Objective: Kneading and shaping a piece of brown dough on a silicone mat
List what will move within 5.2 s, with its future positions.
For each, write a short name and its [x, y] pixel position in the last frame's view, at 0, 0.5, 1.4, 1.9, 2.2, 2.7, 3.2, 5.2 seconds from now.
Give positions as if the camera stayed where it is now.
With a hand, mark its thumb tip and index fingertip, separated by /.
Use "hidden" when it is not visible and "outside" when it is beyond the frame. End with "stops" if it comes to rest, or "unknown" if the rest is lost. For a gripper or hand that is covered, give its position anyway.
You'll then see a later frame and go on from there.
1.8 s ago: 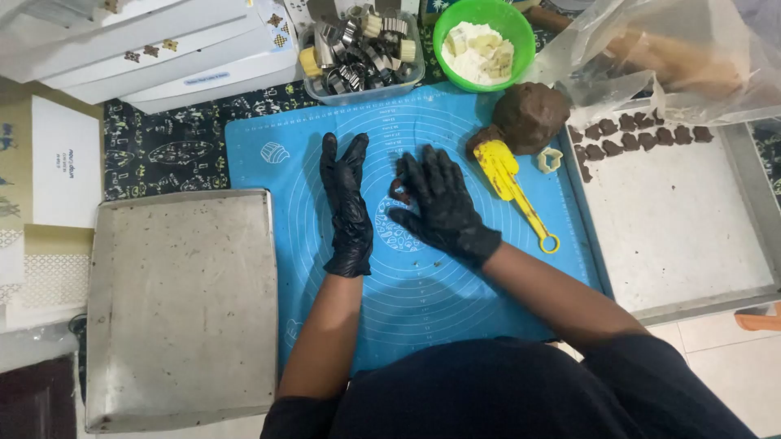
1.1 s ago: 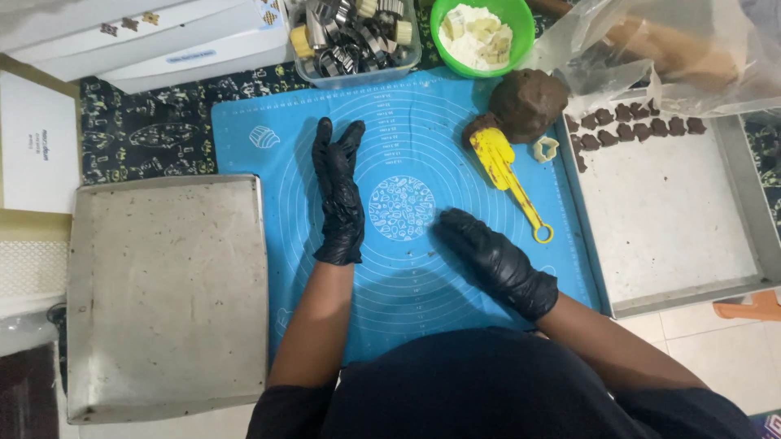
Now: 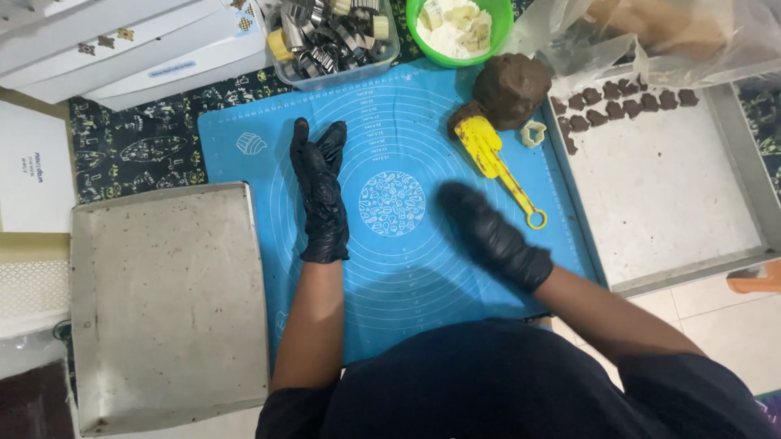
left hand: [311, 155]/[305, 126] [310, 157]/[305, 127] [307, 154]/[303, 123] [313, 162]/[302, 127] [332, 156]/[318, 118] [332, 159]/[322, 118] [336, 160]/[325, 115] [333, 157]/[329, 122]
right hand: [457, 209]/[442, 197] [455, 252]/[437, 229] [417, 114]/[420, 104] [409, 115]/[415, 112] [416, 174]/[407, 147] [408, 166]/[408, 133] [457, 145]/[437, 136] [456, 149]/[447, 136]

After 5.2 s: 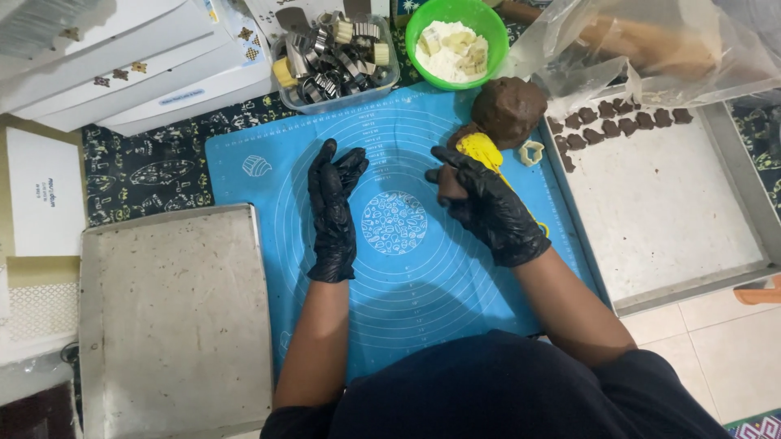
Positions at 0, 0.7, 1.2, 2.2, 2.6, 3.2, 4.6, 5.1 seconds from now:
small brown dough piece: [450, 183] [462, 187] [470, 190] [429, 209] [432, 207] [432, 207] [409, 236] hidden
yellow plastic spatula: [492, 165] [492, 165] [492, 165] [492, 165] [500, 179] [452, 194] [464, 204] [464, 204]
left hand: [337, 178]/[333, 145] [343, 174]/[354, 145] [340, 177]/[352, 146] [322, 171]/[338, 144] [325, 176]/[345, 148] [323, 173]/[346, 150] [327, 199]/[347, 151] [331, 209]/[347, 157]
right hand: [457, 168]/[449, 156] [491, 147]/[483, 192] [490, 155]/[457, 177] [433, 213]/[444, 181] [506, 198]/[514, 170] [450, 207]/[453, 178] [423, 206]/[420, 155] [366, 242]/[354, 204]

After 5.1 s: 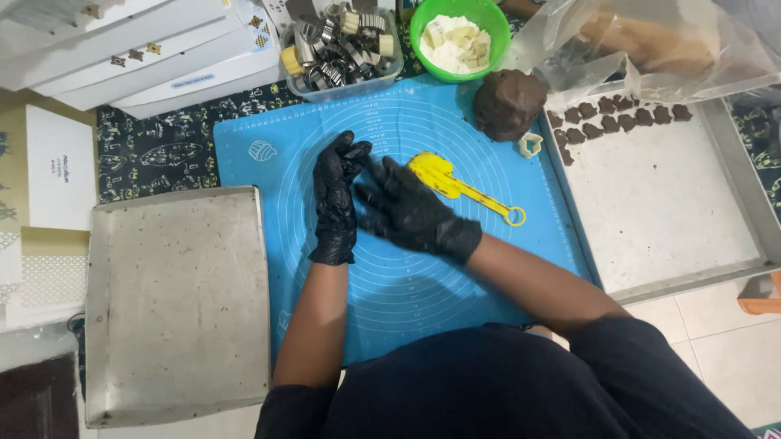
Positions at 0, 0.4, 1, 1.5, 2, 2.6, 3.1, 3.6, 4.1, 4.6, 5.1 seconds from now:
left hand: [333, 191]/[351, 142] [330, 191]/[343, 140] [331, 167]/[344, 135] [334, 188]/[348, 140] [315, 183]/[340, 139] [371, 169]/[354, 137] [306, 158]/[314, 136] [296, 162]/[313, 134] [292, 161]/[307, 134] [297, 162]/[311, 136] [298, 161]/[311, 136]
right hand: [366, 226]/[356, 188] [387, 250]/[395, 244] [431, 186]/[425, 189] [401, 208]/[395, 182] [385, 197]/[395, 179] [398, 242]/[391, 207] [351, 189]/[357, 138] [396, 280]/[385, 239] [336, 151]/[342, 101] [400, 241]/[397, 214] [390, 207]/[396, 187]

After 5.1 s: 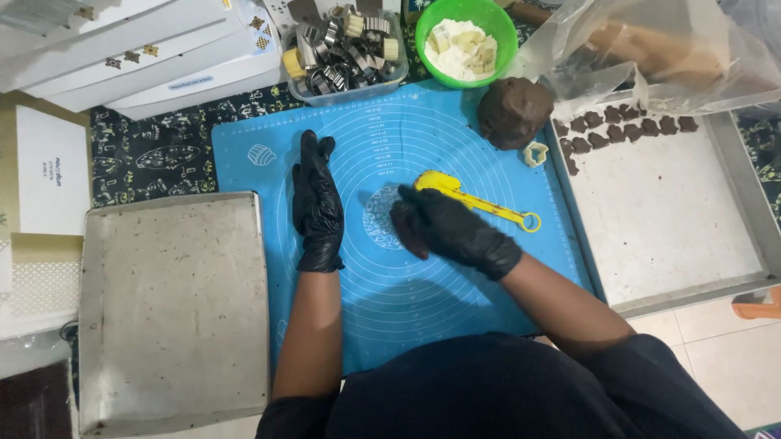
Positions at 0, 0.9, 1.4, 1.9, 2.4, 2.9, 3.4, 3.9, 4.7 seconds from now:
small brown dough piece: [409, 230] hidden hidden [396, 207] [400, 211] [401, 212] [403, 214] [405, 215] hidden
yellow plastic spatula: [469, 199] [469, 199] [469, 199] [469, 199] [482, 181] [492, 180] stops
left hand: [300, 166]/[313, 140] [304, 165]/[313, 139] [308, 164]/[315, 139] [311, 164]/[312, 138] [326, 164]/[318, 145] [327, 171]/[320, 150] stops
right hand: [395, 215]/[400, 194] [378, 217]/[384, 201] [389, 218]/[395, 190] [394, 248]/[380, 225] [487, 196]/[487, 173] [358, 223]/[362, 180] [371, 226]/[382, 199] [390, 233]/[394, 179] [392, 252]/[388, 201]

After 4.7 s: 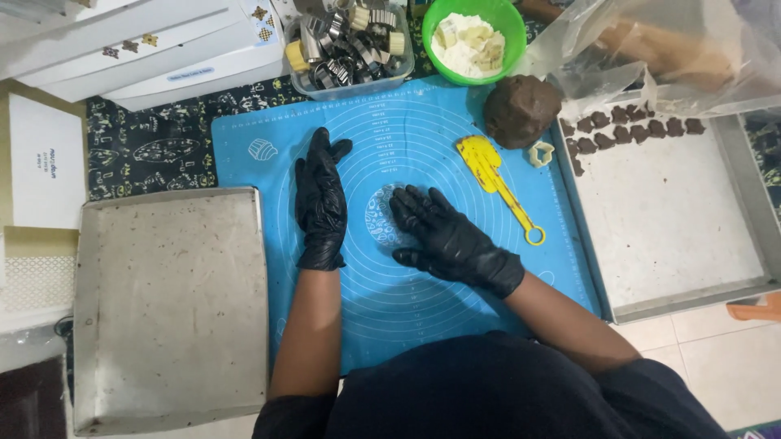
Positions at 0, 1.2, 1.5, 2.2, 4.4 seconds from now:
right hand: [393, 253]/[390, 201] [409, 230]/[407, 189] [412, 225]/[407, 193] [395, 232]/[394, 175] [397, 251]/[384, 198]

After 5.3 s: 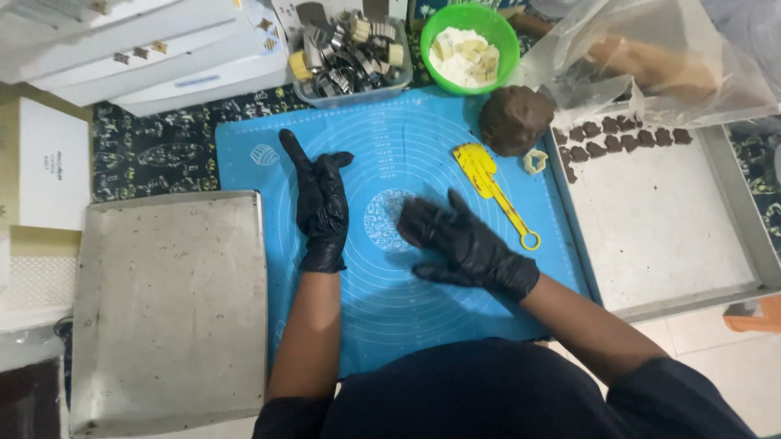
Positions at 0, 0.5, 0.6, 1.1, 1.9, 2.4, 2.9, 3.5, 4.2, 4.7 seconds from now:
pinch of brown dough: hidden hidden hidden hidden hidden hidden hidden [537, 78] [463, 154] [414, 206]
left hand: [321, 155]/[280, 127] [318, 152]/[282, 125] [318, 152]/[283, 126] [318, 156]/[289, 129] [320, 156]/[297, 128] [319, 154]/[297, 127] [318, 154]/[297, 127] [321, 157]/[302, 130] [320, 154]/[300, 127] [325, 158]/[306, 132]
right hand: [413, 266]/[402, 210] [411, 230]/[415, 207] [404, 225]/[415, 219] [423, 227]/[422, 176] [510, 85]/[522, 77] [489, 96]/[506, 98] [499, 89]/[513, 81] [546, 73]/[537, 81] [448, 177]/[450, 169] [408, 254]/[400, 215]

